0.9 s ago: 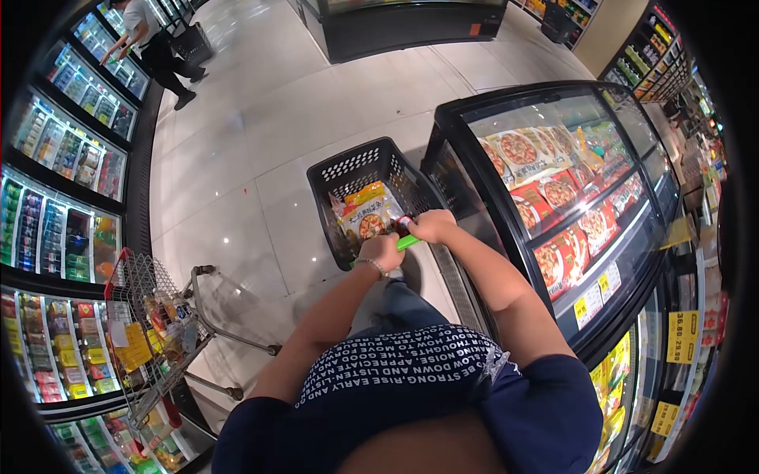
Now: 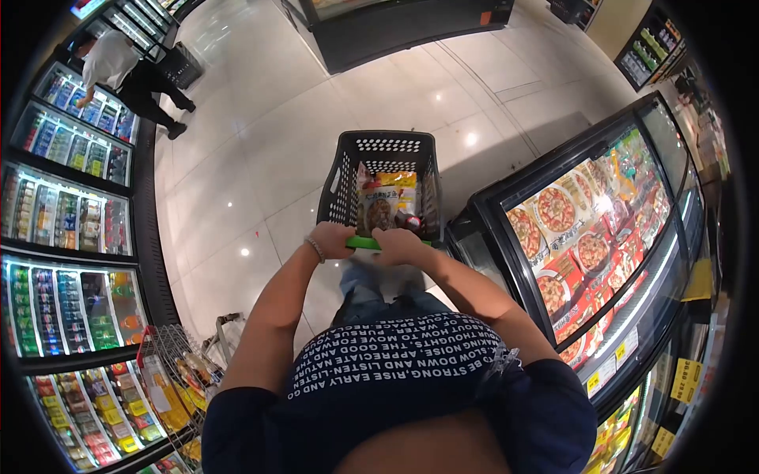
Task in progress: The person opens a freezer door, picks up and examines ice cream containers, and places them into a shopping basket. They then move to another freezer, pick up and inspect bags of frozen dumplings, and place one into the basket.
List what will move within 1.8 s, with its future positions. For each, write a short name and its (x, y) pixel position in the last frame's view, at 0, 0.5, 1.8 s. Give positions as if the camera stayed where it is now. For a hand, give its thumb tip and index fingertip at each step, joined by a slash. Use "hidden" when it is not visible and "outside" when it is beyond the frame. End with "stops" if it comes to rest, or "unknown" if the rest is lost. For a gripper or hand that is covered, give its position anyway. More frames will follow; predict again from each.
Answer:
black shopping basket with green handle: (382, 192) (387, 125) (510, 72)
left hand: (353, 247)/(346, 241) (343, 171)/(341, 162) (460, 58)/(459, 53)
right hand: (372, 256)/(381, 241) (361, 178)/(370, 174) (474, 67)/(476, 68)

